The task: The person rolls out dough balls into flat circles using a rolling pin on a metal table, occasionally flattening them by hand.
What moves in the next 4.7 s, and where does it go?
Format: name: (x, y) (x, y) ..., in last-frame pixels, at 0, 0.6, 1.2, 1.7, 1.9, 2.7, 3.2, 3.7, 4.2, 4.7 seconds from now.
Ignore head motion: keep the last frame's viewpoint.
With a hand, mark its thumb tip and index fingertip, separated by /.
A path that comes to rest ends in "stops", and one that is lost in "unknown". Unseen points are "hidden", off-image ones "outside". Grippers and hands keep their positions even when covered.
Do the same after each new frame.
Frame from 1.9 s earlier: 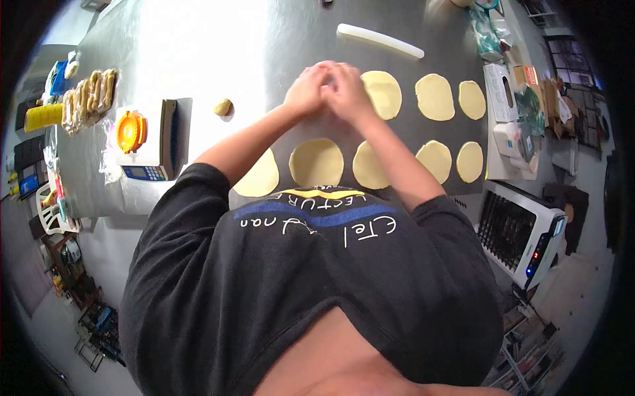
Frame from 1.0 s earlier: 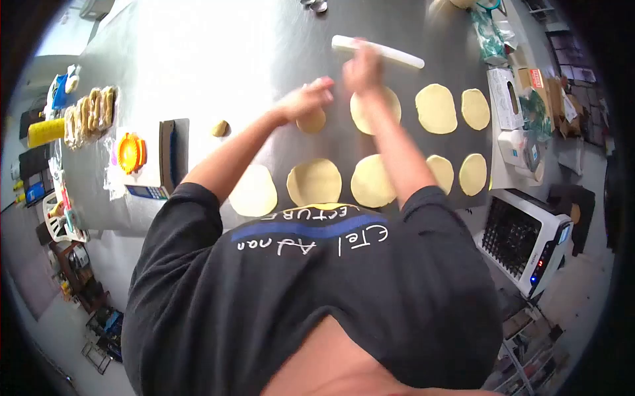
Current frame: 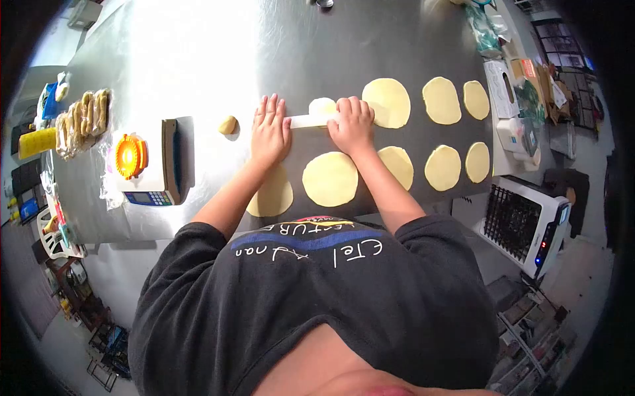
white rolling pin: (310, 121) (306, 88) (309, 100) (305, 86) (307, 87) (318, 129) (371, 50) (376, 48) (378, 52) (374, 48)
left hand: (288, 118)/(282, 101) (281, 64)/(264, 49) (290, 83)/(281, 68) (327, 136)/(332, 113) (298, 99)/(293, 76) (288, 135)/(294, 117) (321, 98)/(322, 77) (316, 101)/(318, 98) (315, 107)/(311, 102) (314, 112)/(304, 96)
right hand: (338, 118)/(339, 109) (336, 60)/(338, 50) (335, 82)/(339, 60) (325, 55)/(329, 59) (326, 59)/(328, 59) (353, 133)/(347, 113) (399, 65)/(391, 54) (401, 65)/(403, 43) (402, 80)/(410, 56) (395, 90)/(404, 66)

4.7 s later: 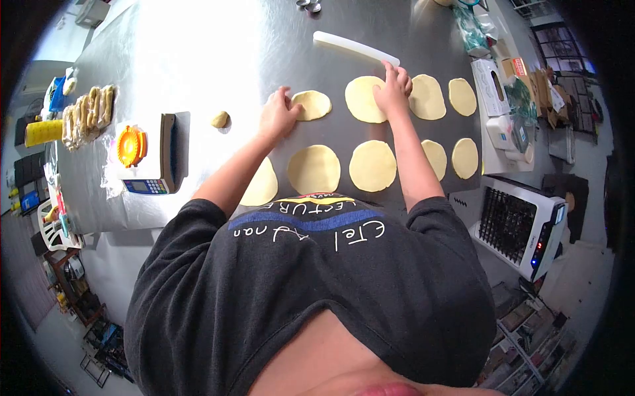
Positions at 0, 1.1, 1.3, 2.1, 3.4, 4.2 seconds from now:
left hand: (298, 107)/(289, 93) (312, 121)/(298, 85) stops
right hand: (376, 86)/(384, 63) (335, 105)/(324, 85) (331, 106)/(318, 84) (330, 101)/(321, 75) (340, 78)/(329, 51) (383, 60)/(374, 49)

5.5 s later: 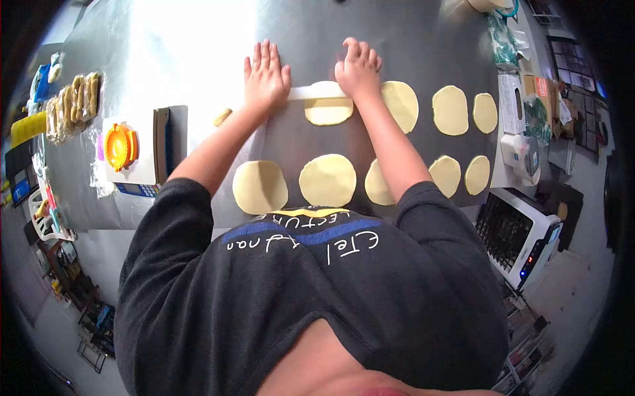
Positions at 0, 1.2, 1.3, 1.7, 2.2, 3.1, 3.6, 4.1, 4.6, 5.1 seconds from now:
white rolling pin: (313, 92) (335, 111) (342, 109) (355, 101) (321, 115) (326, 124) (303, 89) (322, 123) (323, 96) (314, 116)
left hand: (286, 72)/(272, 51) (347, 75)/(351, 56) (362, 74)/(366, 52) (343, 51)/(336, 32) (297, 120)/(277, 104) (298, 147)/(300, 125) (269, 72)/(245, 57) (285, 137)/(293, 117) (313, 65)/(307, 40) (296, 110)/(297, 84)
right hand: (343, 66)/(346, 47) (335, 138)/(357, 125) (342, 137)/(364, 123) (374, 126)/(371, 111) (341, 88)/(342, 74) (362, 113)/(356, 100) (323, 46)/(326, 38) (360, 125)/(354, 112) (357, 91)/(370, 86) (337, 127)/(346, 114)

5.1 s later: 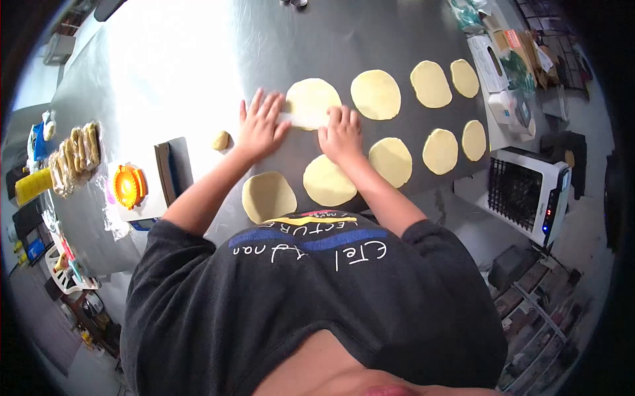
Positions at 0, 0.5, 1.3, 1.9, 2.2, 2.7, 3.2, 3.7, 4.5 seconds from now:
white rolling pin: (302, 120) (301, 119) (352, 90) (350, 38) (349, 37) (342, 34) stops
pale yellow dough piece: (220, 141) (220, 141) (220, 141) (220, 141) (224, 138) (230, 133) (241, 128) (246, 128) hidden
left hand: (285, 118)/(279, 94) (302, 93)/(308, 72) (342, 48)/(332, 30) (335, 100)/(309, 77) (223, 109)/(200, 103) (237, 148)/(213, 115) (248, 141)/(220, 108) (248, 143)/(219, 114) (279, 118)/(258, 94)
right hand: (326, 126)/(331, 112) (307, 146)/(322, 130) (358, 123)/(370, 100) (381, 54)/(367, 34) (374, 53)/(368, 27) (366, 110)/(379, 81) (356, 133)/(367, 106) (314, 119)/(313, 90) (230, 127)/(226, 124)

